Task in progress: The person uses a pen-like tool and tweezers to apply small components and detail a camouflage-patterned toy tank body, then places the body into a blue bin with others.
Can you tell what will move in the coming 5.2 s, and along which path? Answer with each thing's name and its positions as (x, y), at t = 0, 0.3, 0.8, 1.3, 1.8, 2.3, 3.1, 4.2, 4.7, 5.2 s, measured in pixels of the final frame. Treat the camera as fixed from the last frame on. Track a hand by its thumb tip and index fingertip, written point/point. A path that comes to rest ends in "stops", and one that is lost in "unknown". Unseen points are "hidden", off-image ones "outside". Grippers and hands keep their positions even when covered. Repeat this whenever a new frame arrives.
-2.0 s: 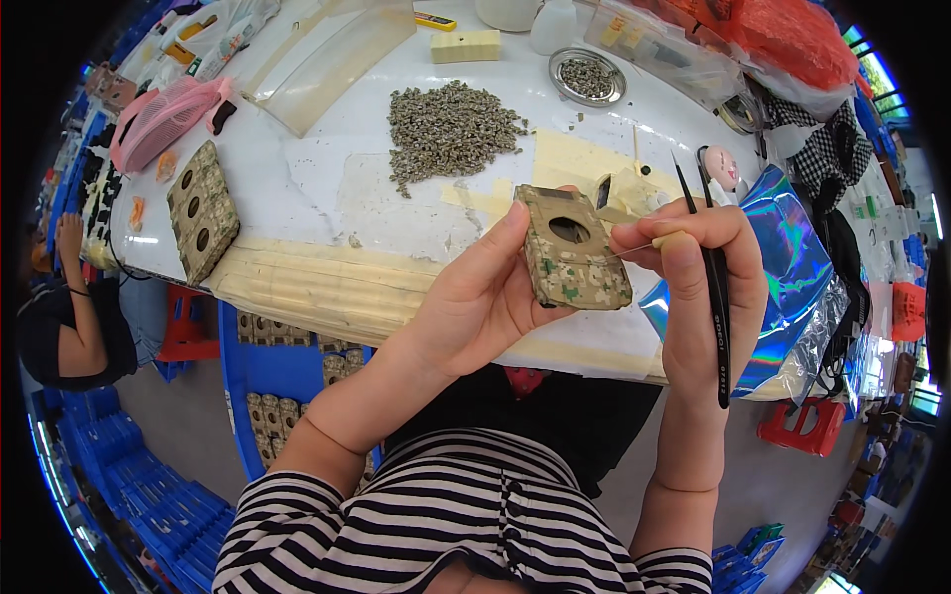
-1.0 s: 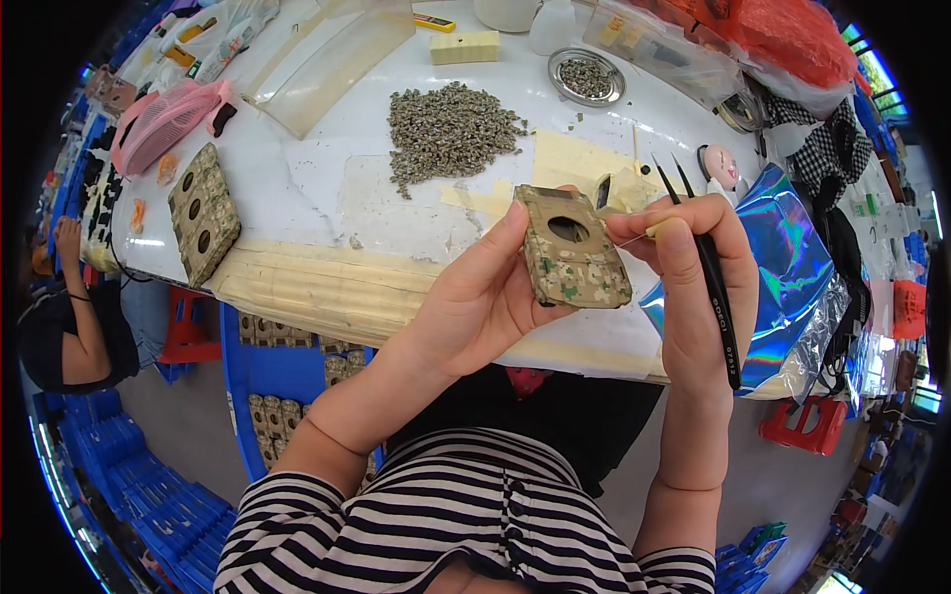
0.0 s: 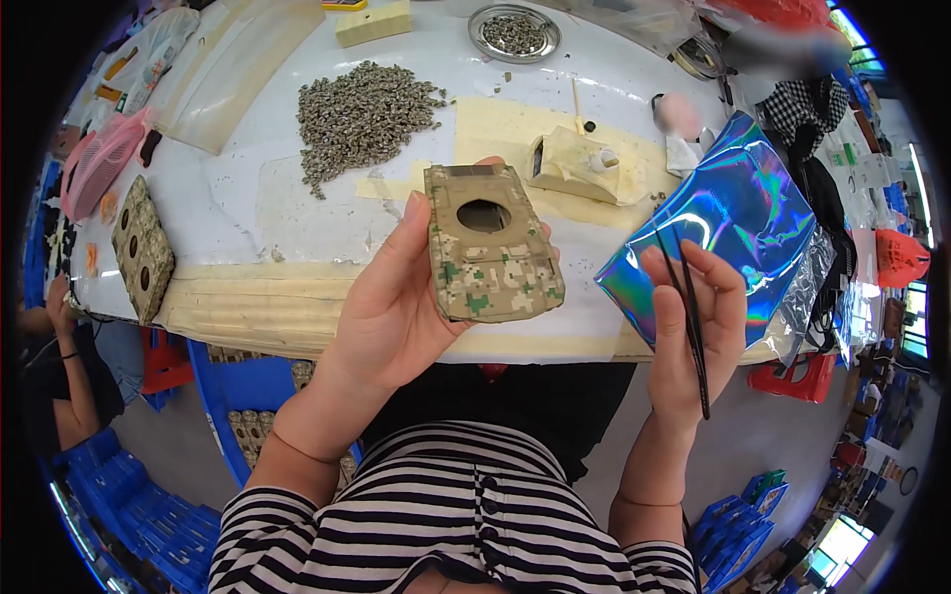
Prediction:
camouflage toy tank body: (490, 242) (486, 244) (487, 246) (488, 246) (488, 244) (490, 242) (491, 239) (513, 228) (511, 229) hidden
black tweezers: (691, 315) (677, 331) (672, 318) (670, 316) (671, 316) (672, 310) (688, 316) (691, 228) (688, 234) (688, 236)
left hand: (390, 190)/(494, 172) (389, 192)/(495, 172) (387, 190)/(493, 171) (386, 190)/(495, 170) (388, 191)/(493, 172) (389, 189)/(499, 172) (392, 187)/(496, 170) (419, 184)/(507, 165) (421, 184)/(506, 166) unknown
right hand: (667, 283)/(678, 247) (646, 304)/(643, 292) (642, 294)/(640, 287) (641, 291)/(638, 287) (644, 290)/(638, 286) (642, 288)/(637, 284) (666, 291)/(654, 289) (603, 233)/(597, 214) (584, 242)/(587, 226) (584, 242)/(586, 226)

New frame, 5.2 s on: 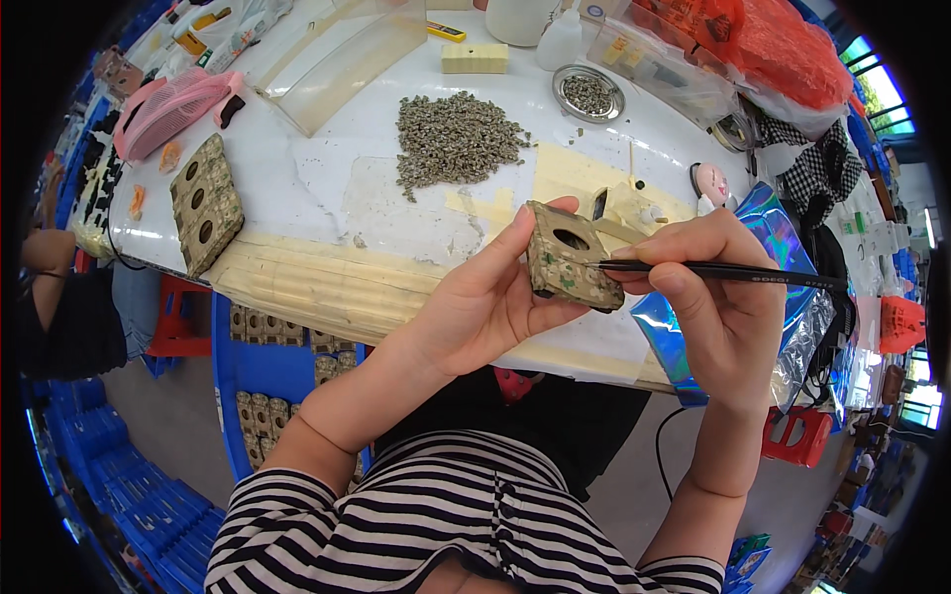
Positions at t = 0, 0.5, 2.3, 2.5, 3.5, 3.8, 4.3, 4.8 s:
black tweezers: (713, 270) (715, 270) (714, 274) (714, 274) (713, 274) (713, 274) (745, 267) (738, 288)
right hand: (644, 267)/(645, 258) (646, 270)/(647, 256) (642, 273)/(645, 259) (644, 273)/(647, 259) (644, 272)/(647, 262) (644, 274)/(647, 259) (738, 268)/(711, 234) (715, 239)/(714, 232)

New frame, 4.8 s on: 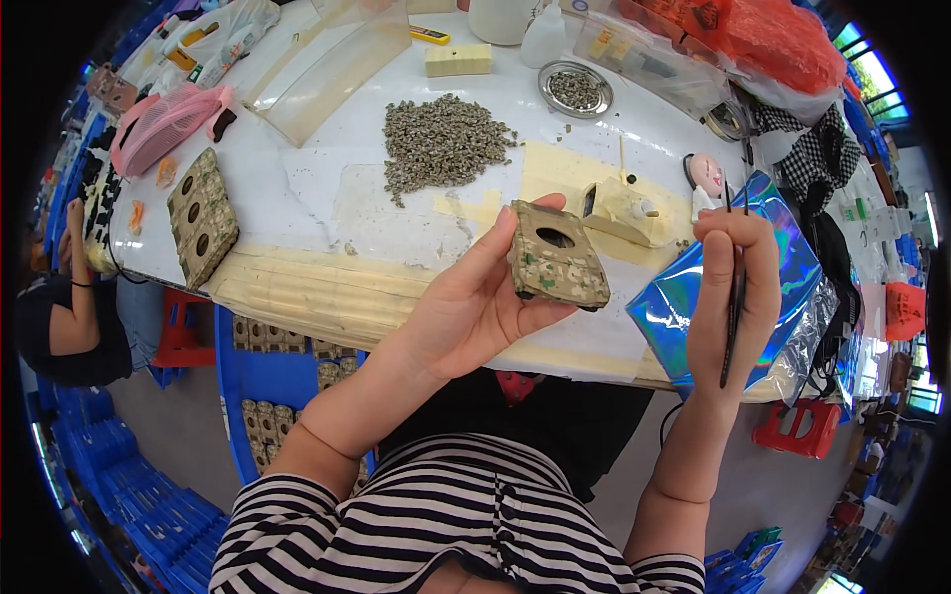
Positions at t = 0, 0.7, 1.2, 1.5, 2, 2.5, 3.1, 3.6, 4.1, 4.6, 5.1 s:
camouflage toy tank body: (557, 255) (558, 256) (560, 257) (560, 257) (561, 257) (520, 238) (470, 217) (473, 219) (506, 241) (515, 251) (514, 259)
black tweezers: (736, 282) (739, 307) (705, 290) (704, 290) (735, 277) (719, 292) (631, 432) (503, 557) (684, 403) (655, 388) (638, 378)
small needle glue applicator: (652, 214) (680, 243) (644, 252) (643, 252) (685, 214) (659, 199) stops
left hand: (488, 209)/(557, 204) (488, 209)/(557, 204) (490, 208)/(560, 205) (491, 208)/(560, 205) (489, 210)/(558, 205) (458, 199)/(539, 185) (433, 194)/(510, 172) (435, 195)/(516, 173) (453, 199)/(531, 181) (453, 198)/(540, 182) (447, 199)/(540, 183)
right hand: (710, 231)/(708, 224) (693, 240)/(706, 237) (663, 244)/(660, 241) (660, 242)/(656, 241) (703, 209)/(701, 213) (682, 235)/(688, 216) outside outside (644, 389)/(673, 339) (629, 350)/(651, 348) (613, 347)/(637, 337)

